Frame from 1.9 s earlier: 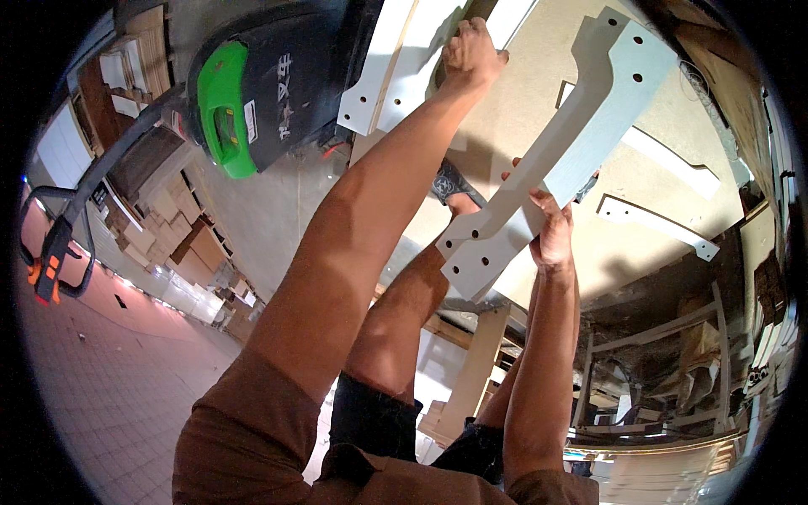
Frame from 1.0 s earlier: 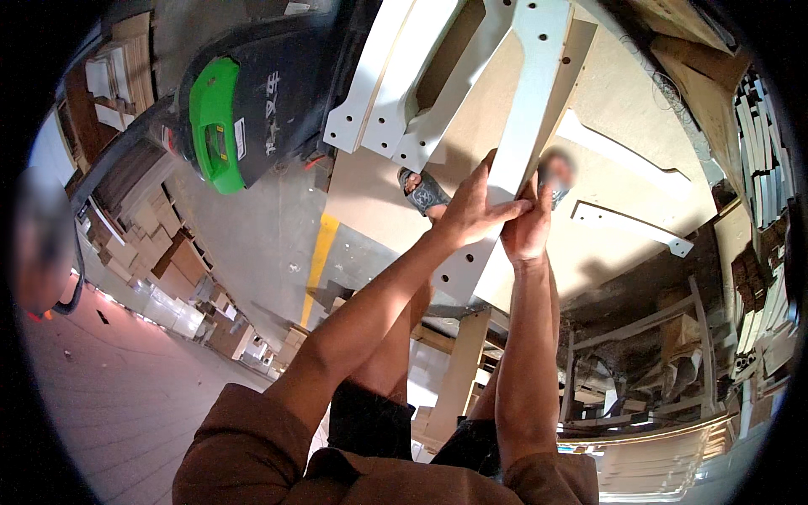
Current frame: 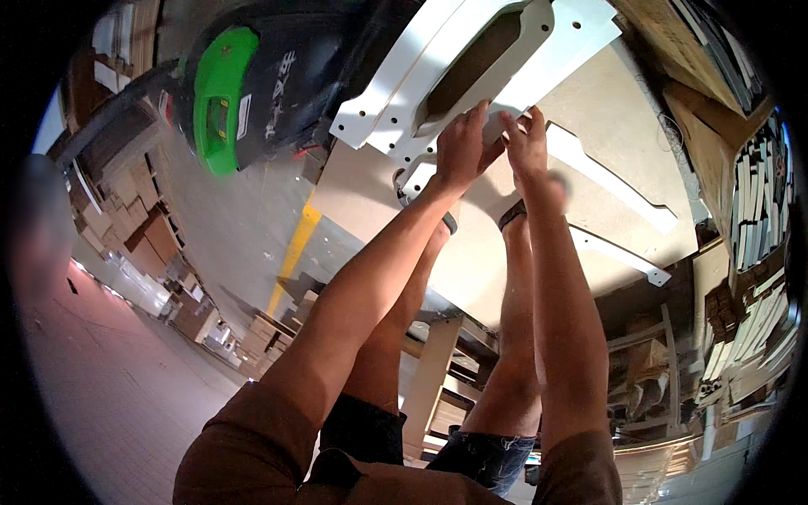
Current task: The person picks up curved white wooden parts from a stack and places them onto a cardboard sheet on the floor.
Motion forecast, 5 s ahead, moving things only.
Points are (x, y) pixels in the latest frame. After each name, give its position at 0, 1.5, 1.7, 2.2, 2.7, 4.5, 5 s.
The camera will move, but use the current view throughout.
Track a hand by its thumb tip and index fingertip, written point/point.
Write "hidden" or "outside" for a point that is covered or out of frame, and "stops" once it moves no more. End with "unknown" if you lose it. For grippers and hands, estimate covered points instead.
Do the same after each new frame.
bunch of curved white wooden parts with holes: (515, 101) (401, 122) (405, 122) (403, 121) (398, 119) (431, 98) (463, 111)
left hand: (505, 138)/(486, 103) (388, 167)/(410, 167) (396, 163)/(416, 163) (394, 160)/(415, 168) (382, 160)/(415, 146) (421, 182)/(408, 170) (563, 192)/(567, 170)
right hand: (505, 112)/(525, 109) outside outside outside outside outside (629, 244)/(634, 271)

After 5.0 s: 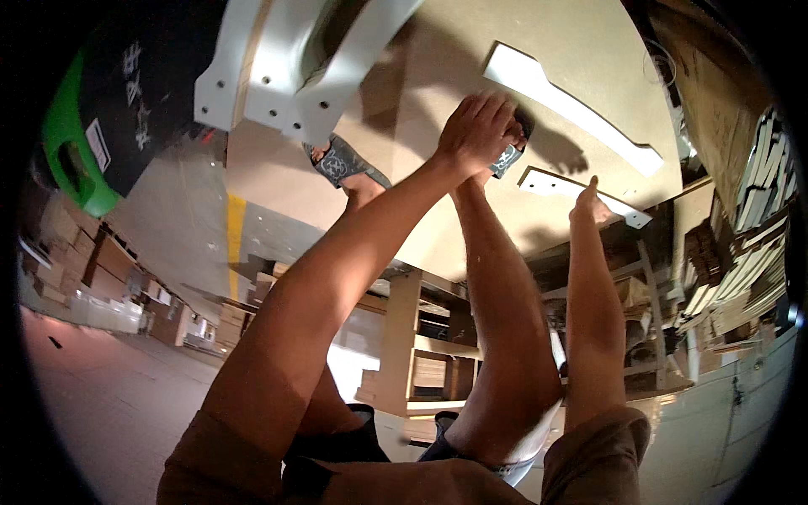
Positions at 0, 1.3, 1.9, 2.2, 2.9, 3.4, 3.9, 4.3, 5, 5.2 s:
plain curved white wooden part: (578, 111) (447, 192) (426, 216) (418, 229) (436, 254) (367, 291) (240, 352) (227, 404) outside outside
curved white wooden part with holes: (586, 197) (444, 287) (437, 318) (404, 355) (413, 403) (379, 385) (330, 354) (338, 497) hidden hidden
left hand: (508, 130)/(511, 103) (404, 328)/(367, 284) (371, 373)/(337, 330) (368, 395)/(332, 351) (289, 408)/(272, 368) (119, 478)/(136, 402) (98, 453)/(103, 420) unknown
right hand: (593, 180)/(601, 210) (433, 301)/(419, 269) (391, 358)/(383, 312) (389, 372)/(356, 331) (382, 442)/(390, 382) (384, 462)/(381, 411) (379, 470)/(375, 423) (389, 489)/(392, 471) (452, 499)/(460, 488) (474, 498)/(484, 494)

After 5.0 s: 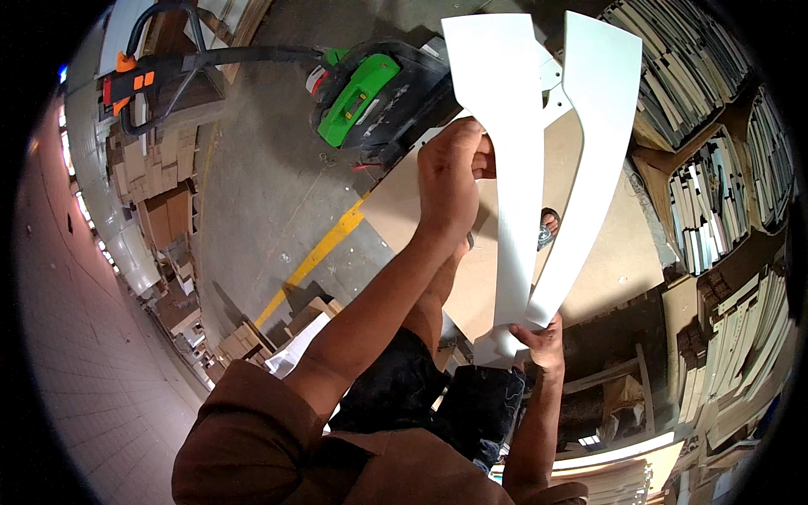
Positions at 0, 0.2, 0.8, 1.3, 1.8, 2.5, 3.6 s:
plain curved white wooden part: (519, 196) (544, 195) (568, 216) (560, 248) (528, 388) outside outside
curved white wooden part with holes: (595, 177) (608, 182) (603, 205) (595, 255) (549, 406) outside outside
left hand: (469, 120)/(495, 145) (505, 124)/(529, 147) (573, 154)/(571, 152) (546, 289)/(549, 266) (425, 380)/(443, 363) (407, 485)/(408, 473) outside/(439, 498)
right hand: (508, 330)/(519, 305) (522, 332)/(532, 312) (529, 341)/(540, 315) (499, 357)/(524, 324) (469, 414)/(494, 387) outside/(454, 503) (439, 504)/(441, 495)

